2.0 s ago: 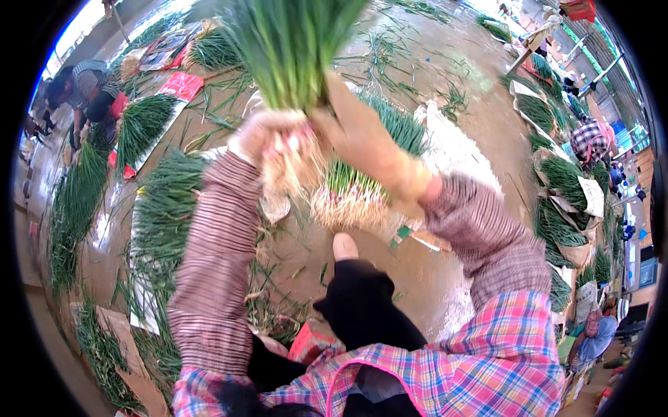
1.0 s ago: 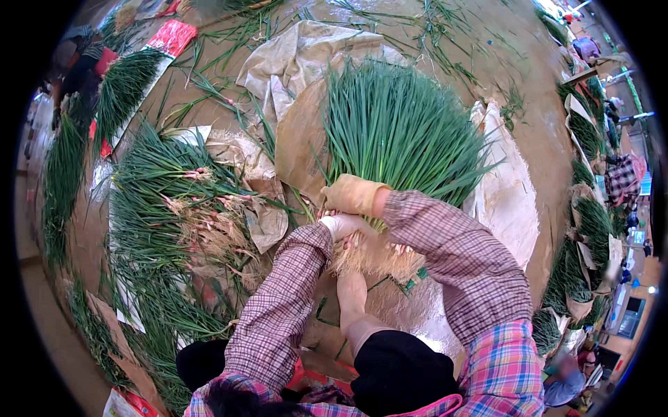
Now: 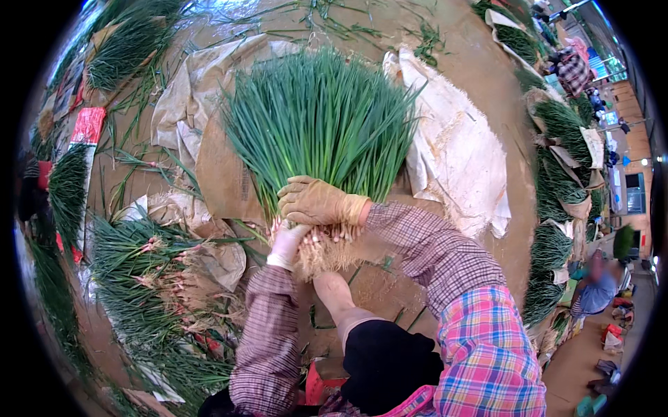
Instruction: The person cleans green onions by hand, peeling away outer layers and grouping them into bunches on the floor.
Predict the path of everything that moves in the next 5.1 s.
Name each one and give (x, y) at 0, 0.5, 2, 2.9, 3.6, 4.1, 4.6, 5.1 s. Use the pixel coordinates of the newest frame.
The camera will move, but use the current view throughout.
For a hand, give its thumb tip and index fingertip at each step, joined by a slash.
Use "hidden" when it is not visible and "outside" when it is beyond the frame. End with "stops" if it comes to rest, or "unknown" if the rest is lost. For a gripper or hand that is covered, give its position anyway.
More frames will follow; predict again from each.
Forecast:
large bunch of cleaned green onions: (311, 156) (317, 162) (327, 153) (305, 181) (290, 190) stops
handful of unpeeled green onions: hidden hidden hidden hidden (139, 275) (147, 321) (175, 371) (175, 371)
clump of discarded onion leaves: hidden hidden hidden (260, 382) outside outside outside hidden
left hand: (309, 216)/(308, 205) (293, 188)/(257, 187) (273, 162)/(277, 166) (265, 338)/(261, 323) outside (236, 348)/(221, 339) (241, 362)/(240, 360) (217, 364)/(221, 354)
right hand: (293, 219)/(287, 213) (379, 192)/(391, 172) (371, 175)/(379, 174) (340, 227)/(334, 215) (176, 261)/(163, 254) (189, 310)/(173, 293) (210, 340)/(206, 339) (226, 372)/(226, 365)

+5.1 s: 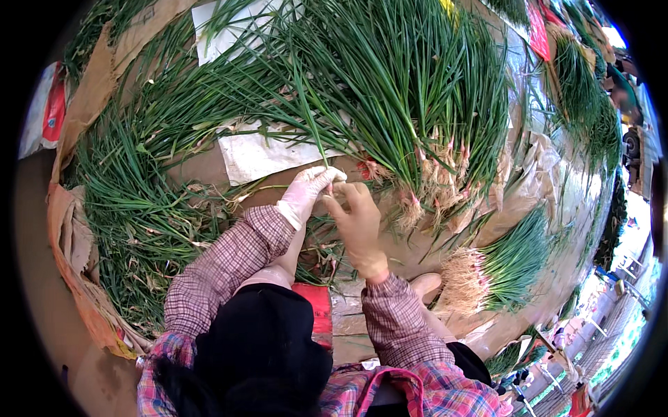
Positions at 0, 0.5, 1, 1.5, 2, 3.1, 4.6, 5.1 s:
small bunch of peeled green onions: (315, 136) (321, 161) (328, 152) (317, 161) (327, 154) (292, 151) (296, 164) (325, 154)
left hand: (334, 168)/(344, 172) (323, 224)/(333, 233) (324, 204)/(332, 200) (304, 208)/(314, 213) (334, 210)/(349, 205) (283, 204)/(291, 184) (300, 211)/(317, 203) (340, 198)/(345, 191)
right hand: (336, 192)/(343, 190) (340, 177)/(336, 175) (330, 215)/(337, 208) (326, 183)/(325, 184) (412, 189)/(415, 189) (335, 186)/(334, 189) (349, 177)/(353, 175) (398, 169)/(403, 169)

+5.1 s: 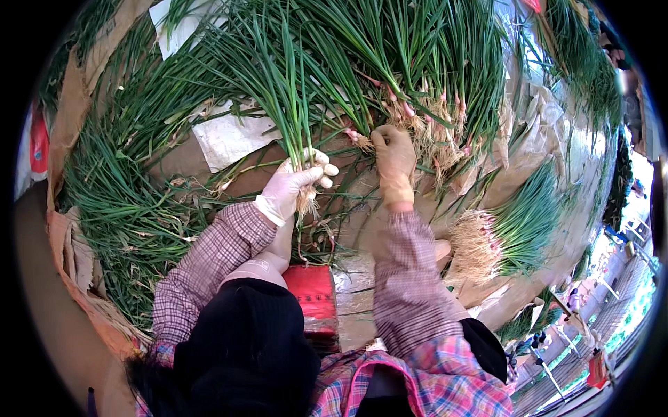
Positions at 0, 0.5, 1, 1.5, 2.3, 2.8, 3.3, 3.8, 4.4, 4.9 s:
small bunch of peeled green onions: (292, 127) (276, 128) (275, 133) (208, 145) (241, 156) (228, 152) (262, 129) (255, 140) (239, 147) (214, 151)
left hand: (315, 171)/(320, 163) (310, 172)/(319, 156) (294, 171)/(302, 164) (251, 198)/(262, 188) (271, 196)/(279, 188) (253, 201)/(275, 173) (298, 167)/(299, 159) (281, 184)/(287, 164) (257, 202)/(266, 185) (265, 182)/(263, 172)
right hand: (376, 132)/(382, 130) (351, 135)/(353, 133) (346, 129)/(350, 133) (359, 166)/(364, 161) (299, 146)/(289, 146) (318, 135)/(321, 140) (301, 148)/(308, 149) (299, 139)/(294, 144) (294, 141)/(292, 143) (315, 146)/(316, 147)

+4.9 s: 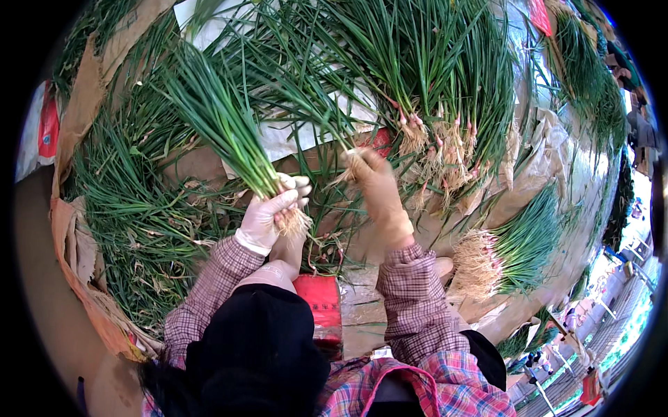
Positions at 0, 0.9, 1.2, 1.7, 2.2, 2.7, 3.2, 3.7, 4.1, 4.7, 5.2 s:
small bunch of peeled green onions: (245, 151) (207, 153) (258, 151) (278, 151) (279, 154) (238, 149) (277, 145) (300, 130) (288, 129) (302, 127) (190, 117)
left hand: (295, 188)/(292, 178) (250, 194)/(247, 166) (299, 191)/(296, 182) (314, 195)/(312, 186) (306, 205)/(305, 188) (267, 190)/(273, 175) (303, 185)/(306, 173) (331, 171)/(334, 165) (320, 175)/(321, 160) (335, 170)/(339, 165) (233, 158)/(240, 146)
right hand: (347, 157)/(346, 158) (333, 144)/(342, 145) (338, 146)/(349, 141) (326, 164)/(325, 155) (333, 150)/(329, 148) (333, 134)/(339, 136) (341, 134)/(340, 136) (348, 134)/(345, 131) (350, 136)/(357, 131) (357, 134)/(351, 135) (377, 115)/(386, 119)

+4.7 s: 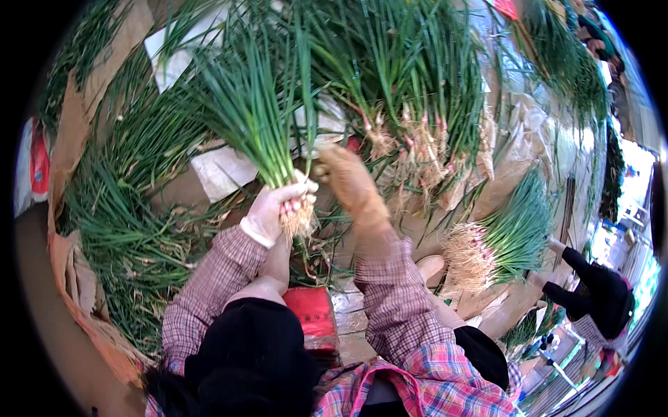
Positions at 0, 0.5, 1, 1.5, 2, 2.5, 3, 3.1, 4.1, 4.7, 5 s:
small bunch of peeled green onions: (269, 149) (165, 152) (242, 143) (220, 140) (248, 149) (246, 162) (248, 154) (249, 157) (204, 167) (216, 165) (245, 161)
left hand: (305, 185)/(309, 180) (208, 186)/(213, 174) (278, 184)/(281, 171) (264, 176)/(265, 153) (298, 183)/(298, 177) (279, 207)/(288, 189) (284, 187)/(287, 180) (286, 188)/(290, 181) (237, 207)/(234, 194) (262, 194)/(262, 184) (288, 196)/(287, 192)
right hand: (321, 149)/(316, 150) (341, 128)/(351, 130) (353, 143)/(360, 141) (351, 136)/(356, 136) (301, 158)/(300, 160) (308, 146)/(310, 149) (292, 140)/(293, 144) (293, 146)/(291, 149) (315, 137)/(320, 135) (298, 134)/(302, 130) (291, 158)/(293, 157)

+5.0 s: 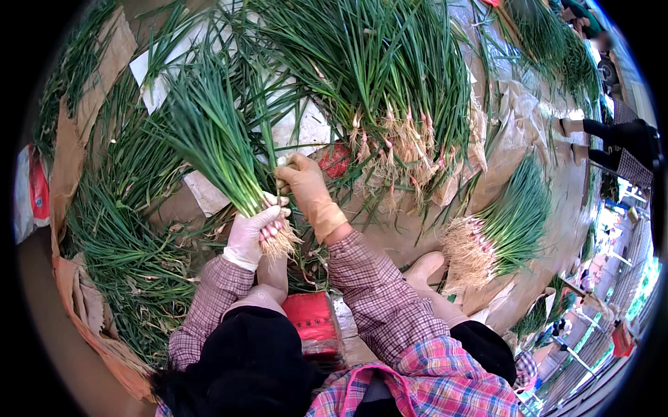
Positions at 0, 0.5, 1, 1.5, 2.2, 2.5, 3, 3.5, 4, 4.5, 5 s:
small bunch of peeled green onions: (234, 175) (227, 179) (238, 158) (250, 165) (242, 169) (241, 167) (226, 163) (256, 168) (239, 181) (120, 186) (159, 172)
loose onion leaf scraps: hidden hidden hidden hidden hidden hidden (304, 212) (304, 212) (304, 212) (287, 205) (227, 264)
left hand: (278, 206)/(276, 201) (267, 212)/(267, 205) (278, 186)/(281, 174) (283, 195)/(297, 191) (262, 197)/(284, 203) (255, 194)/(269, 202) (257, 192)/(272, 171) (290, 204)/(292, 197) (273, 219)/(274, 212) (164, 186)/(169, 172) (206, 192)/(203, 180)
right hand: (278, 168)/(281, 167) (279, 160)/(281, 162) (373, 148)/(382, 148) (292, 161)/(285, 167) (304, 167)/(297, 166) (281, 178)/(267, 183) (373, 137)/(386, 133) (321, 159)/(324, 164) (354, 142)/(351, 146) (296, 204)/(303, 197) (232, 228)/(224, 218)

